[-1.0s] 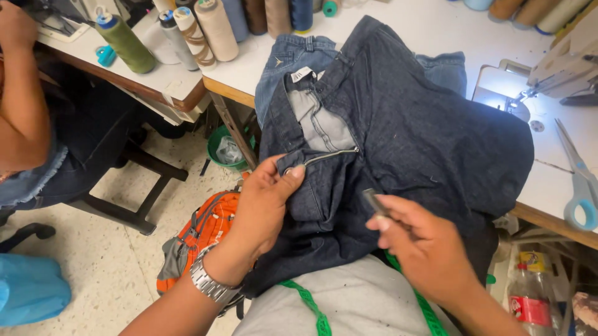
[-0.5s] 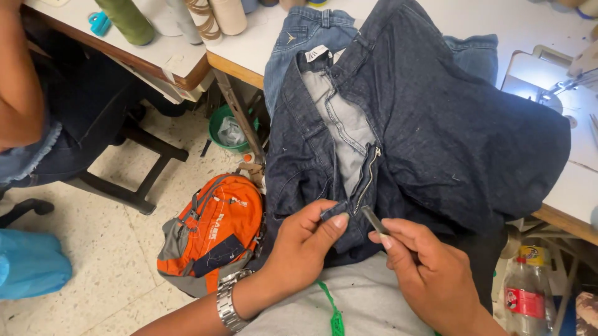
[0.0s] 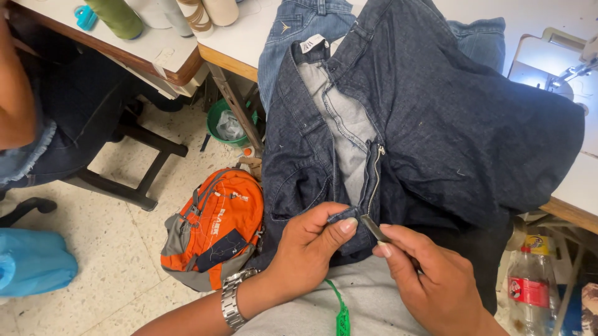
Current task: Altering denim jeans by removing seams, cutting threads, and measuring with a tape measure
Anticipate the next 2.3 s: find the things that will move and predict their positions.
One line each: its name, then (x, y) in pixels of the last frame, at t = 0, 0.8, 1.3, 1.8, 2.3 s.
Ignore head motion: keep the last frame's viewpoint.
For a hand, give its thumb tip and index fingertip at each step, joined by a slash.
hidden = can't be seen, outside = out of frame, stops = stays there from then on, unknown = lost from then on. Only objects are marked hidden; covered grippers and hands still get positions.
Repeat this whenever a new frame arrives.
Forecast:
left hand: (352, 225)/(357, 223) (350, 226)/(350, 238) (345, 226)/(345, 215) (351, 223)/(354, 220) (354, 224)/(357, 221)

